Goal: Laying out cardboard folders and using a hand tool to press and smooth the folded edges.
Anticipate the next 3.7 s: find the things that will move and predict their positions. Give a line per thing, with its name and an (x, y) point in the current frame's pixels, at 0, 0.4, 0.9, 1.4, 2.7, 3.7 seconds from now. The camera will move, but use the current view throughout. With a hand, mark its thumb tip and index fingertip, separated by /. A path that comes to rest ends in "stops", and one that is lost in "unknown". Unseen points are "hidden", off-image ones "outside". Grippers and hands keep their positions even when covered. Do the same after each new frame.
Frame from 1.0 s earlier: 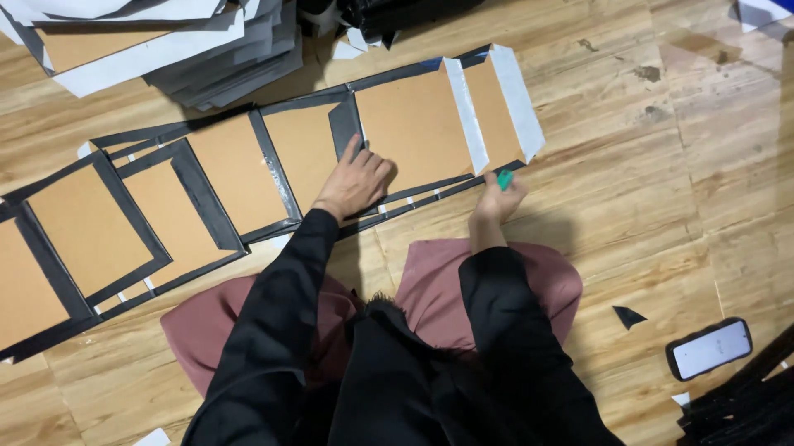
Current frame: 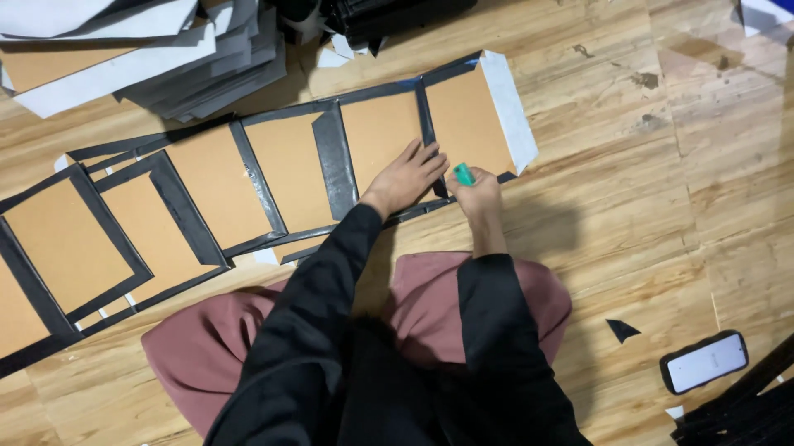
green hand tool: (464, 175) (431, 144) (430, 141) (432, 219) (457, 201) (429, 208)
black-edged cardboard folder: (385, 139) (378, 146) (377, 140) (377, 148) (375, 155) (354, 163)
left hand: (432, 178)/(447, 164) (419, 201)/(429, 171) (418, 192)/(420, 174) (412, 193)/(430, 172) (426, 179)/(448, 167) (403, 184)/(401, 181)
right hand: (451, 179)/(459, 178) (434, 147)/(438, 128) (432, 146)/(434, 140) (440, 218)/(442, 210) (451, 213)/(452, 192) (432, 215)/(433, 206)

